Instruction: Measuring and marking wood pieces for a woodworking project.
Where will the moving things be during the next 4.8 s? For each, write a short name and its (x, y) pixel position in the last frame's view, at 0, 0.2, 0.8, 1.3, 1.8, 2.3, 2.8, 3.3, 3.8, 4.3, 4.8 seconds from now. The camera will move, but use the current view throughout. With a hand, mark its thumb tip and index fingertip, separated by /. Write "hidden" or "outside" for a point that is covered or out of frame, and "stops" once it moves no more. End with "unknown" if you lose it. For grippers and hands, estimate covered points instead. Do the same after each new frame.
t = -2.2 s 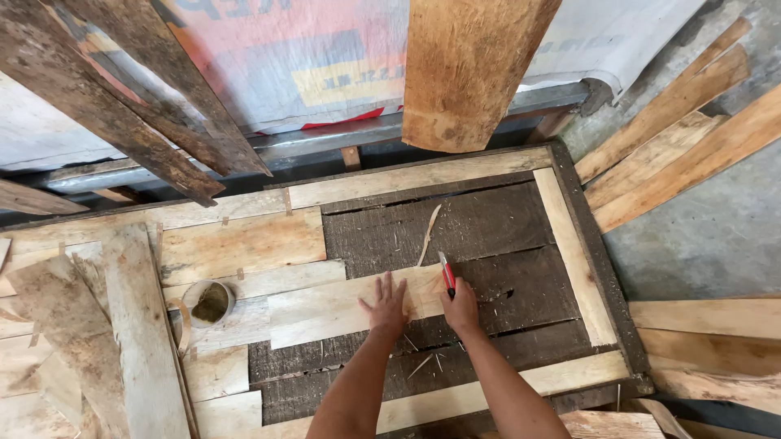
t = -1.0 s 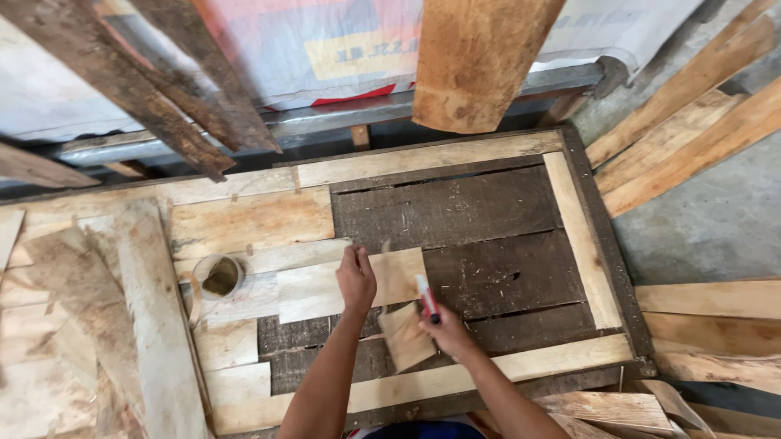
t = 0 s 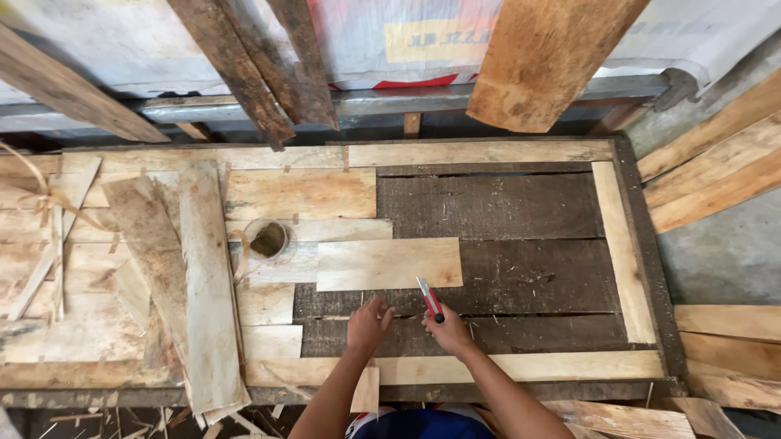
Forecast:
red utility knife: (431, 301) (403, 318) (394, 321) (432, 308) (468, 276) (521, 225) (543, 201) (557, 197) (564, 198) (586, 205) (589, 209)
pale rectangular veneer piece: (389, 263) (389, 263) (389, 263) (389, 263) (418, 245) (473, 202) (501, 178) (516, 175) (526, 176) stops
left hand: (392, 309)/(383, 308) (375, 332)/(366, 330) (356, 356)/(348, 357) (361, 289)/(366, 288) (386, 271)/(388, 272) (445, 229)/(446, 230) (472, 206)/(472, 208) (486, 201)/(487, 205) (495, 203)/(497, 207) stops
right hand: (425, 320)/(427, 315) (403, 338)/(400, 327) (392, 344)/(390, 334) (426, 329)/(423, 318) (458, 294)/(458, 278) (507, 238)/(514, 226) (528, 210)/(535, 200) (541, 205)/(543, 199) (548, 206)/(551, 199) (571, 217)/(591, 208) (574, 221)/(605, 209)

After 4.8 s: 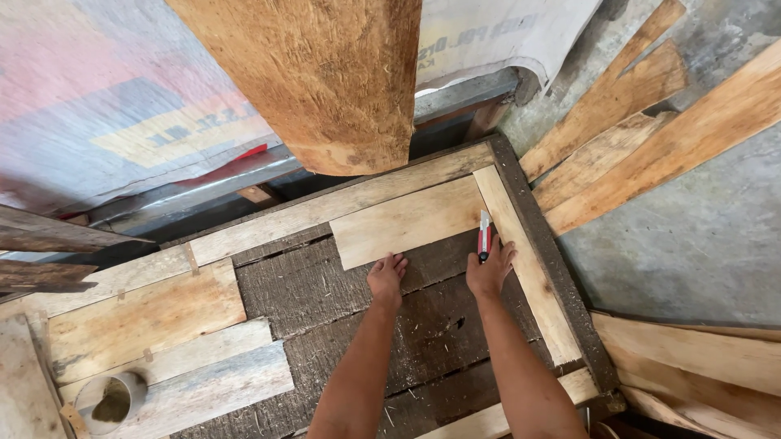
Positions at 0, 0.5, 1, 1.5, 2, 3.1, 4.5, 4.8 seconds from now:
red utility knife: (483, 238) (455, 239) (450, 240) (450, 242) (443, 248) (382, 332) (275, 379) (275, 360)
left hand: (389, 253)/(394, 256) (389, 255)/(393, 258) (388, 256)/(393, 258) (385, 258)/(392, 259) (389, 271)/(384, 268) (332, 380)/(324, 364) (240, 389)/(231, 358) (242, 380)/(229, 350)
right hand: (472, 255)/(499, 234) (448, 258)/(469, 231) (444, 259)/(463, 231) (444, 261)/(463, 233) (439, 267)/(457, 238) (388, 351)/(392, 321) (261, 399)/(280, 375) (269, 377)/(282, 346)

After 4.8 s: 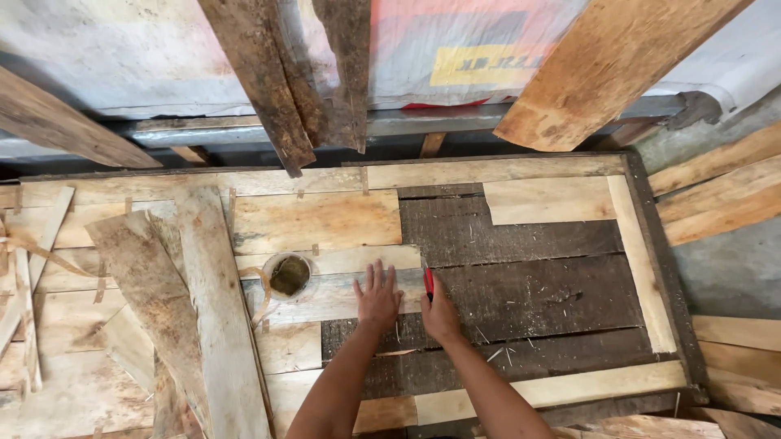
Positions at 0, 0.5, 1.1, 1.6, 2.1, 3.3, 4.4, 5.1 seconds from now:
red utility knife: (428, 282) (412, 266) (410, 262) (408, 262) (407, 261) (406, 262) (407, 269) (407, 278)
left hand: (401, 291)/(390, 264) (394, 289)/(391, 264) (386, 292)/(392, 264) (383, 295)/(393, 264) (388, 293)/(391, 262) (391, 301)/(390, 264) (395, 297)/(391, 263) (400, 303)/(390, 264)
right hand: (423, 294)/(434, 272) (407, 281)/(420, 252) (406, 283)/(418, 253) (403, 281)/(416, 252) (402, 281)/(414, 252) (400, 282)/(413, 252) (402, 289)/(413, 258) (403, 300)/(416, 270)

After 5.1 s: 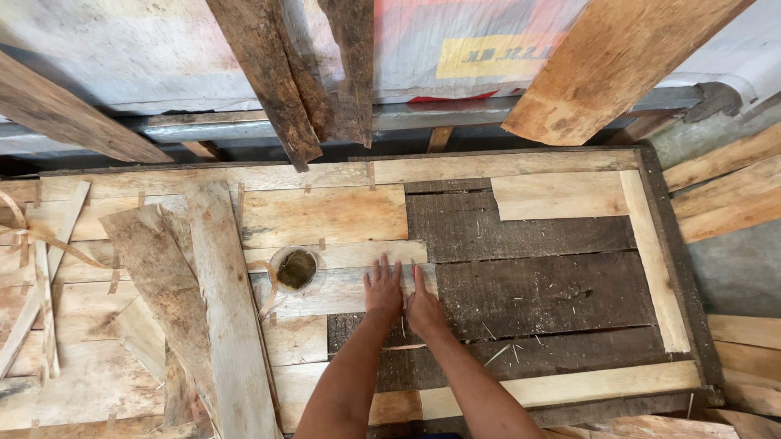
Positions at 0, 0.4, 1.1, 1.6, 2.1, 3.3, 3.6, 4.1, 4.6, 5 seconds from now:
red utility knife: (414, 273) (419, 281) (417, 259) (417, 259) (414, 255) (412, 265) (413, 268) (414, 270) (414, 274) (416, 277)
right hand: (410, 295)/(423, 265) (415, 301)/(429, 273) (411, 273)/(425, 245) (411, 270)/(425, 245) (409, 267)/(422, 242) (408, 283)/(420, 255) (407, 286)/(421, 259) (409, 291)/(421, 263) stops

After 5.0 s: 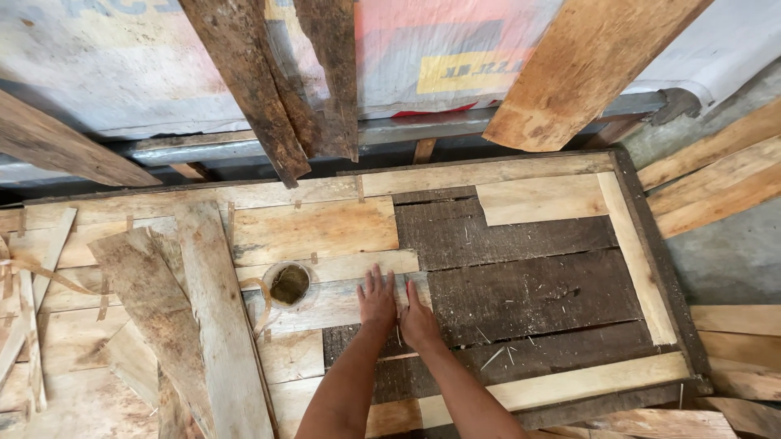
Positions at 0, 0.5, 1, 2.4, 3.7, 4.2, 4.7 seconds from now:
red utility knife: (408, 288) (408, 270) (406, 269) (416, 293) (441, 252) (429, 262) (407, 241)
right hand: (404, 308)/(415, 278) (404, 283)/(415, 256) (401, 281)/(411, 253) (411, 310)/(426, 279) (427, 264)/(435, 255) (421, 275)/(428, 269) (406, 250)/(414, 241)

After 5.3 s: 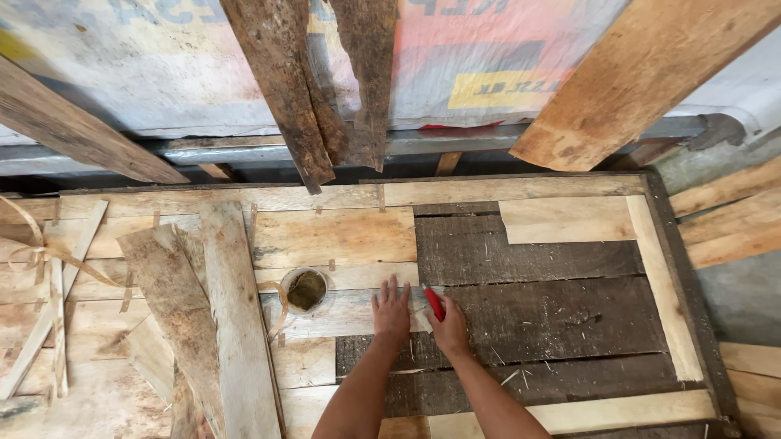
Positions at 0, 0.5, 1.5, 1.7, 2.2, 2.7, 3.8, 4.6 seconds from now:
red utility knife: (434, 304) (431, 302) (415, 385) (417, 406) (383, 432) (289, 416) (226, 410) (180, 424)
small pale veneer chip: hidden (432, 293) (404, 408) (412, 432) outside hidden hidden hidden
long whitish veneer strip: (239, 323) (239, 323) (239, 323) (239, 323) (239, 323) (239, 323) (272, 332) (271, 335)
long brown mottled veneer strips: (178, 307) (178, 307) (178, 307) (178, 307) (178, 307) (200, 341) (223, 334) (222, 337)
short greyish veneer sheet: (153, 352) (153, 352) (153, 352) (153, 352) (153, 352) (153, 352) (147, 371) (134, 397)
left hand: (403, 311)/(407, 281) (399, 324)/(399, 305) (359, 394)/(359, 405) (365, 416)/(359, 428) outside outside (168, 416)/(172, 410) (148, 426)/(167, 435)
right hand: (428, 313)/(440, 298) (421, 317)/(439, 303) (408, 399)/(412, 389) (414, 422)/(416, 414) outside outside/(295, 436) outside/(241, 404) outside/(199, 409)

